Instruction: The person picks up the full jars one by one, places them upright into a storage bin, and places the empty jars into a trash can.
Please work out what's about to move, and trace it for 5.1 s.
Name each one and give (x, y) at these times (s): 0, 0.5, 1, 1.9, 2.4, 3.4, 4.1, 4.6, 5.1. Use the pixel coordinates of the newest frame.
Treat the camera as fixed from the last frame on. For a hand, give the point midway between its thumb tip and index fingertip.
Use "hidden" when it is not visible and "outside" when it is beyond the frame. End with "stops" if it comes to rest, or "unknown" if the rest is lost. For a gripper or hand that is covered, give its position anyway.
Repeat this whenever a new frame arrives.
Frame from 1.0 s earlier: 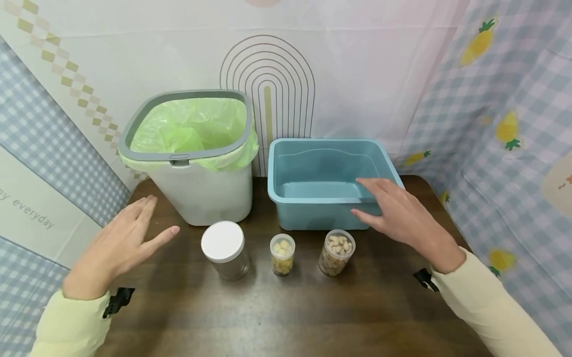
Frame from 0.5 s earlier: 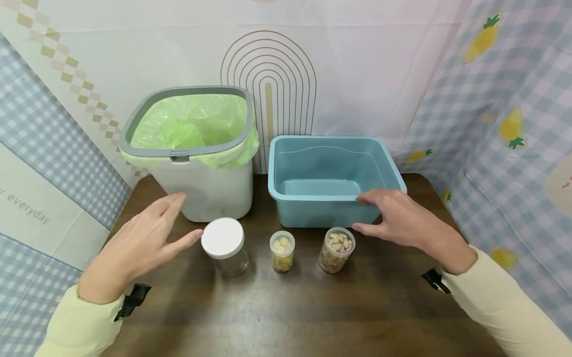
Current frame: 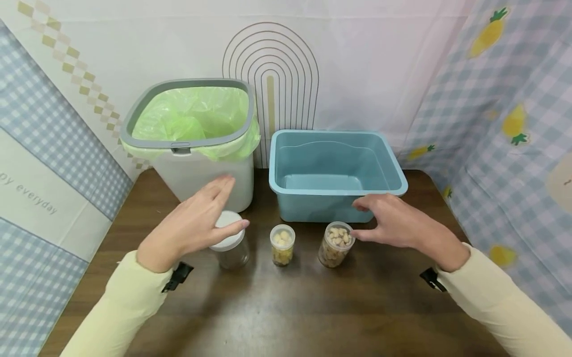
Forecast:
clear jar of tan nuts: (336, 245) (336, 245) (336, 245) (336, 244) (335, 245) (348, 244) (368, 214) (374, 176) (364, 148)
left hand: (242, 201) (279, 190) (294, 169) unknown
right hand: (353, 222) (348, 226) (347, 227) (337, 237) (335, 240) (348, 239) (368, 205) (378, 164) (367, 137)

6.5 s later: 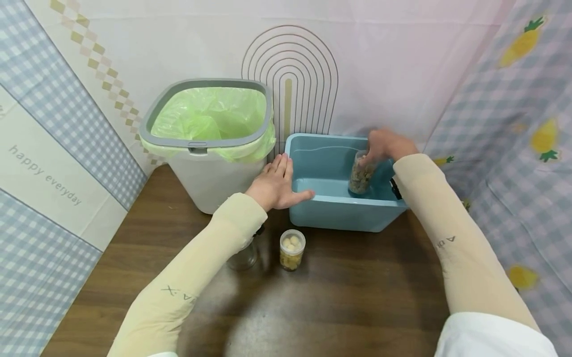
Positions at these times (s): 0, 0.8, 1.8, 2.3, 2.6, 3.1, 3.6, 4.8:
right hand: (366, 159) (366, 166) (370, 146) (357, 172) (343, 199) (317, 229) (300, 243) (295, 244)

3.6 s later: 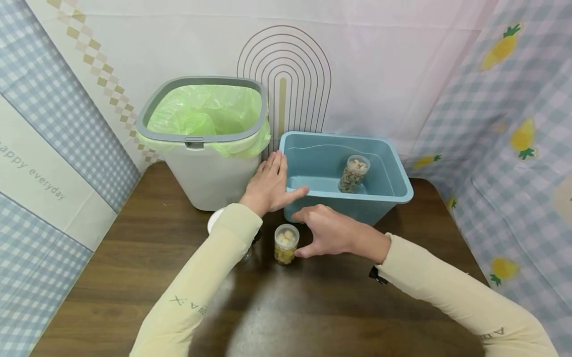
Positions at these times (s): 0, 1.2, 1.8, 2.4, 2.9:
small clear jar of yellow snacks: (286, 244) (291, 244) (318, 235) (339, 181) (332, 149)
right hand: (295, 236) (290, 238) (316, 227) (340, 171) (333, 138)

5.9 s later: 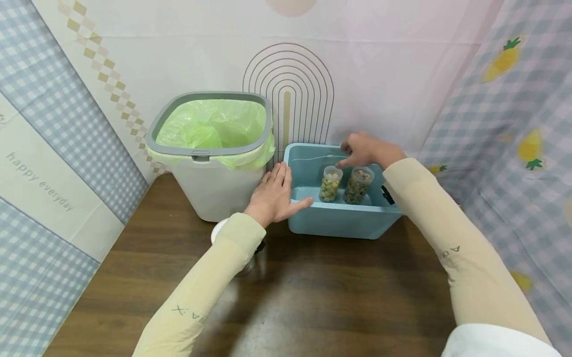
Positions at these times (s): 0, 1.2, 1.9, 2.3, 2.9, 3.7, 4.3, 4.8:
right hand: (340, 158) (387, 173) (392, 188) (391, 189) unknown

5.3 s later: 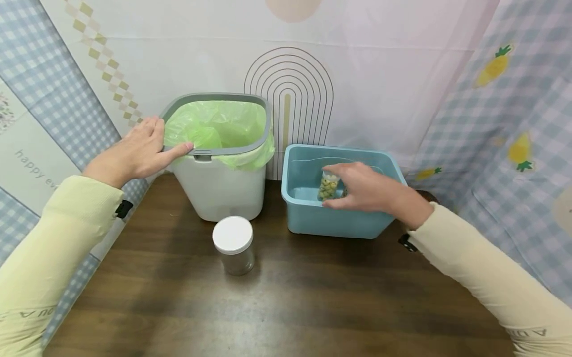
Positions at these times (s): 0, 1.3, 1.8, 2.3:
empty clear jar with white lid: (235, 245) (234, 244) (236, 242) (248, 234)
right hand: (324, 186) (234, 235) (235, 232) (247, 219)

